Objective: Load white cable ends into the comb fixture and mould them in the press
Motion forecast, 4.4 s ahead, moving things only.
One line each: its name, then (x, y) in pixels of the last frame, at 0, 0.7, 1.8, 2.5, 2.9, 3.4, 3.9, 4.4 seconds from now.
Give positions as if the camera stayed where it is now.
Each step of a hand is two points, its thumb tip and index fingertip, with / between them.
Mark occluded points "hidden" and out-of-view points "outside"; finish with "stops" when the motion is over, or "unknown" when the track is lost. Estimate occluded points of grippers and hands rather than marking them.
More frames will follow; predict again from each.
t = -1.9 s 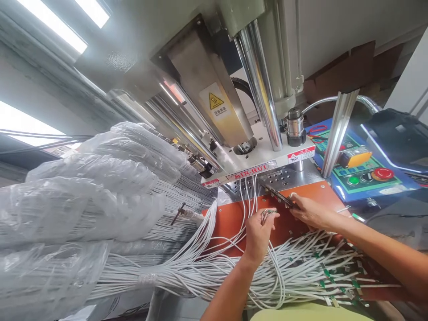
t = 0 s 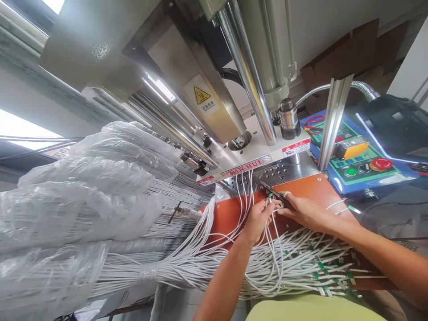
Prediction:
small bunch of white cables: (272, 230) (264, 226) (269, 231) (264, 223) (264, 224) (266, 224) (265, 219) (265, 220)
left hand: (275, 203)/(280, 203) (266, 198)/(267, 198) (274, 204)/(274, 206) (261, 194)/(260, 193) (266, 198)/(267, 198) (266, 199)/(268, 198) (261, 196)/(265, 195) (260, 194)/(264, 195)

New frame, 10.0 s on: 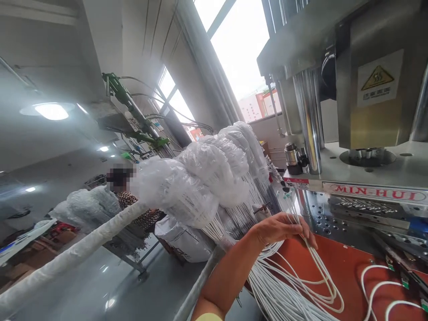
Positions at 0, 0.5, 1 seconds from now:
small bunch of white cables: (314, 254) (277, 203) hidden
small bunch of white cables: (373, 291) (373, 291) (393, 297)
left hand: (299, 228)/(306, 236) (274, 180)/(272, 186) (383, 271)/(396, 258)

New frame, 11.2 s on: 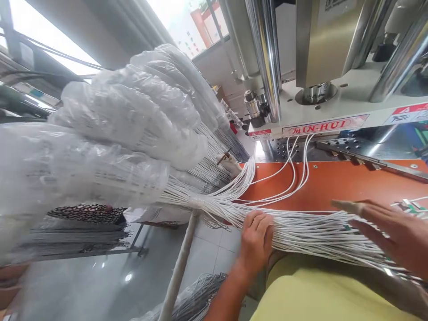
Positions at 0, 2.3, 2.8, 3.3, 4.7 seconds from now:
small bunch of white cables: hidden (356, 199) (348, 207) (351, 199) hidden
left hand: (269, 229)/(274, 220) (374, 207)/(351, 218) (366, 218)/(350, 225) (350, 202)/(343, 212) unknown
right hand: (354, 224)/(337, 208) (368, 197)/(355, 197) (363, 197)/(365, 202) (403, 193)/(386, 199) (400, 165)/(376, 147)

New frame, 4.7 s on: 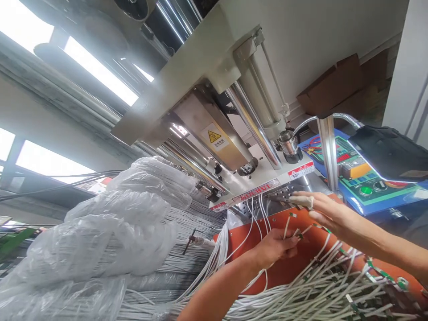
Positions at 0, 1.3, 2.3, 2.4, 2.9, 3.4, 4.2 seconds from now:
dark metal comb fixture: hidden (295, 210) (291, 212) (291, 212) (292, 212) (289, 211) (301, 221)
small bunch of white cables: hidden (286, 225) (293, 225) (293, 224) (292, 225) (289, 224) (278, 212)
right hand: (304, 220)/(289, 206) (310, 226)/(305, 221) (302, 231)/(302, 229) (303, 230)/(304, 229) (305, 229)/(298, 223) (305, 230)/(300, 226) (297, 236)/(294, 222)

